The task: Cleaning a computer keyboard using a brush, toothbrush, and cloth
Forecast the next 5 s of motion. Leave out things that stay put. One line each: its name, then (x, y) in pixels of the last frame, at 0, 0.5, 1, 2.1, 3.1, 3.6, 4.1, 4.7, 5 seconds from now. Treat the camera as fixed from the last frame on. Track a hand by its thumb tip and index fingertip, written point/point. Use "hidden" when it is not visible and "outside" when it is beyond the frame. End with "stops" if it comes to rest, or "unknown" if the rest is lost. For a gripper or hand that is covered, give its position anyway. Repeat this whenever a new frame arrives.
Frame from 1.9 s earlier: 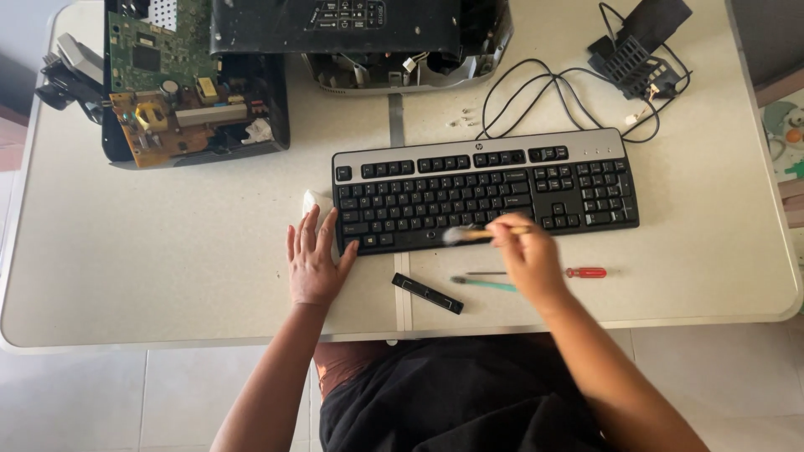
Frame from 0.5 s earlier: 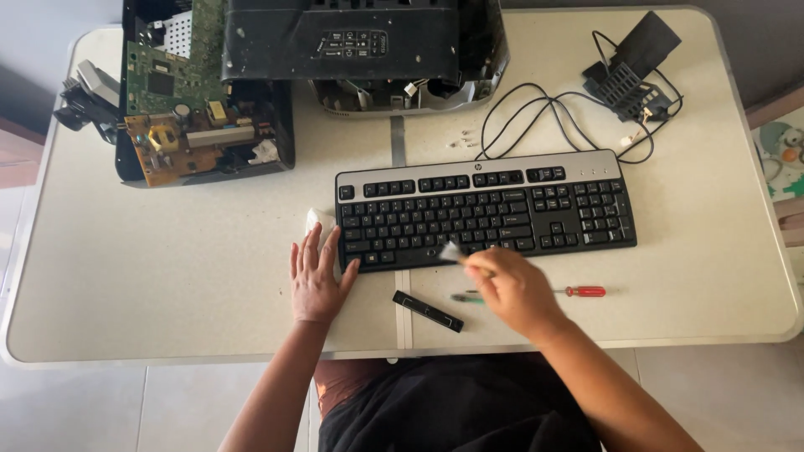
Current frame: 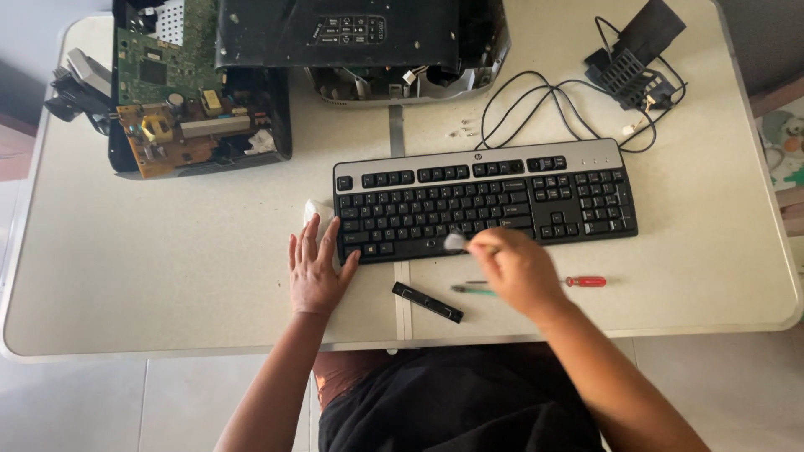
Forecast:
wooden-handled brush: (481, 249) (487, 235) (503, 230) (466, 235) (513, 237) (507, 268) (490, 286) stops
mint green toothbrush: (481, 290) (481, 290) (481, 290) (481, 290) (481, 290) (481, 290) (494, 309) (506, 275) (488, 273)
right hand: (472, 246)/(472, 243) (480, 234)/(483, 234) (496, 233)/(494, 230) (467, 242)/(465, 239) (522, 224)/(520, 224) (529, 264)/(522, 255) (508, 307)/(506, 292) (522, 266)/(524, 259) (506, 265)/(503, 262)

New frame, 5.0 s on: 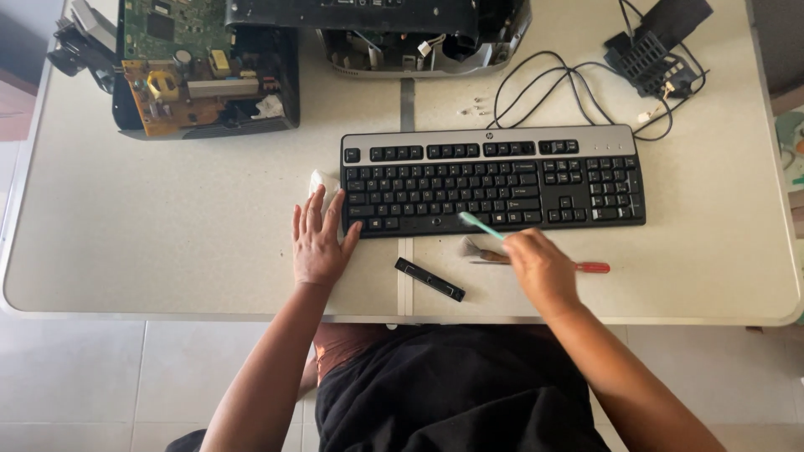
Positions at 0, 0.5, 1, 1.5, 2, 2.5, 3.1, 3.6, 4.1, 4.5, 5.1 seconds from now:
mint green toothbrush: (502, 237) (497, 224) (476, 222) (451, 231) (519, 231) (487, 234) (467, 220) (484, 227) (446, 230) (513, 227) (497, 256)
right hand: (510, 249)/(507, 245) (493, 244)/(491, 246) (477, 241)/(476, 245) (456, 240)/(455, 242) (518, 247)/(516, 246) (491, 246)/(490, 246) (476, 229)/(472, 233) (492, 236)/(491, 238) (456, 237)/(453, 242) (521, 241)/(519, 241) (499, 260)/(498, 256)

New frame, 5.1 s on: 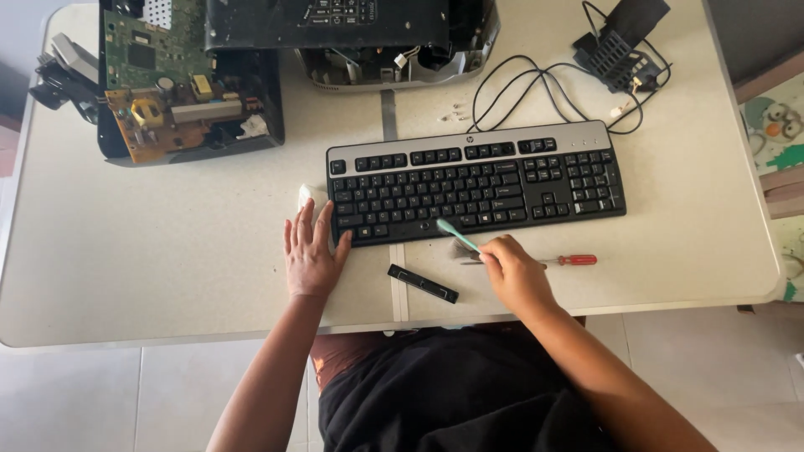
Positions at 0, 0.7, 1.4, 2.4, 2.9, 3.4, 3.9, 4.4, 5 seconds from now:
mint green toothbrush: (477, 250) (470, 235) (460, 241) (469, 242) (466, 240) (480, 238) (491, 240) (481, 244) (473, 249)
left hand: (350, 230)/(329, 202) (349, 231)/(328, 201) (350, 230)/(328, 201) (350, 230)/(328, 202) (349, 230)/(328, 201) (349, 230)/(328, 202) (350, 231)/(330, 201) (354, 241)/(334, 213) (363, 243)/(343, 214)
right hand: (487, 256)/(486, 252) (476, 246)/(472, 238) (469, 250)/(462, 247) (478, 249)/(475, 244) (473, 249)/(469, 243) (488, 250)/(484, 244) (496, 249)/(492, 245) (495, 253)/(489, 247) (483, 257)/(477, 250)

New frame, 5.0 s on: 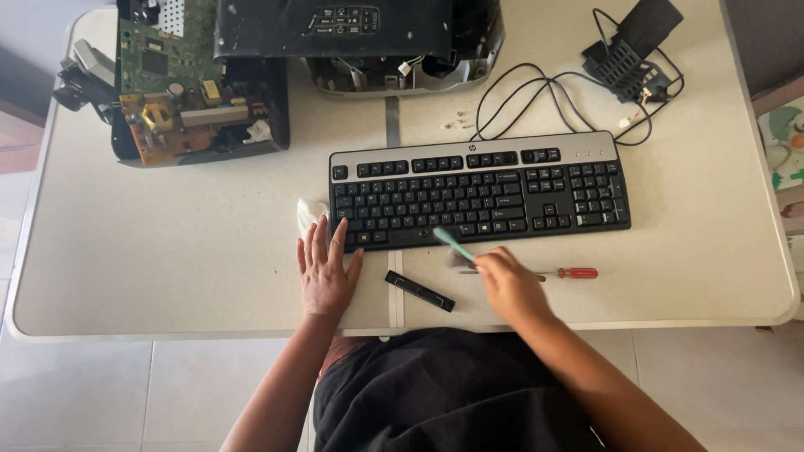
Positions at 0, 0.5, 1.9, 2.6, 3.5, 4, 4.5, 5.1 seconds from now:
mint green toothbrush: (472, 259) (497, 252) (457, 248) (435, 245) (491, 242) (495, 247) (473, 254) (474, 252)
right hand: (482, 267)/(476, 260) (504, 264)/(498, 258) (461, 261)/(459, 258) (440, 252)/(441, 254) (498, 250)/(497, 250) (501, 258)/(498, 256) (486, 263)/(480, 258) (485, 263)/(479, 258)

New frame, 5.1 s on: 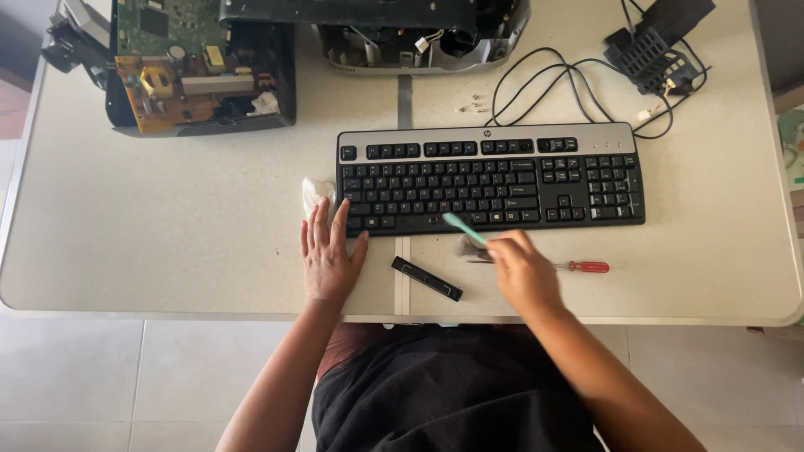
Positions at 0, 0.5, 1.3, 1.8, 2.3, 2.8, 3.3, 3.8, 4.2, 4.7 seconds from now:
mint green toothbrush: (484, 242) (501, 240) (438, 240) (437, 236) (477, 245) (477, 243) (485, 245) (497, 244) (473, 242) (468, 239)
white cloth: (317, 196) (317, 196) (317, 196) (317, 196) (317, 196) (317, 196) (317, 196) (317, 196) (318, 197) (356, 168)
left hand: (368, 233)/(346, 201) (364, 232)/(347, 203) (366, 234)/(346, 203) (366, 234)/(346, 202) (366, 235)/(338, 201) (367, 235)/(338, 201) (367, 235)/(339, 201) (367, 235)/(338, 201) (327, 229)/(324, 204) (339, 182)/(333, 158)
right hand: (494, 254)/(488, 249) (510, 251)/(504, 245) (456, 249)/(445, 247) (456, 243)/(447, 242) (491, 256)/(484, 248) (496, 265)/(481, 249) (503, 268)/(487, 246) (512, 267)/(495, 245) (492, 266)/(475, 244) (490, 266)/(472, 242)

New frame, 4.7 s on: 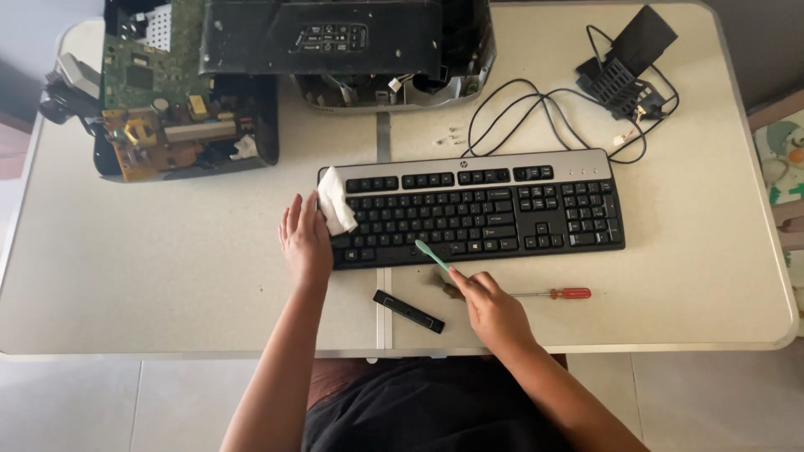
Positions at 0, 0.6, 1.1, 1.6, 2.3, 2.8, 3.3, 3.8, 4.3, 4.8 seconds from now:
mint green toothbrush: (448, 269) (432, 277) (383, 272) (328, 278) (334, 279) (336, 278) (334, 277) (329, 276) (291, 280) (397, 284)
white cloth: (335, 202) (340, 200) (340, 200) (345, 198) (383, 234) (468, 210) (379, 202) (464, 192) (258, 234) (261, 235)
left hand: (321, 216)/(314, 193) (428, 284)/(437, 269) (397, 284)/(401, 284) (322, 257)/(332, 269) (330, 255)/(339, 267) (332, 255)/(339, 268) (329, 256)/(336, 269) (324, 256)/(332, 272) (276, 265)/(298, 271) (393, 264)/(408, 269)
right hand: (471, 295)/(452, 271) (446, 300)/(439, 277) (403, 310)/(391, 292) (354, 228)/(347, 201) (410, 234)/(401, 228) (476, 235)/(466, 205) (379, 239)/(366, 209) (464, 227)/(454, 199) (297, 257)/(264, 236) (411, 314)/(412, 262)

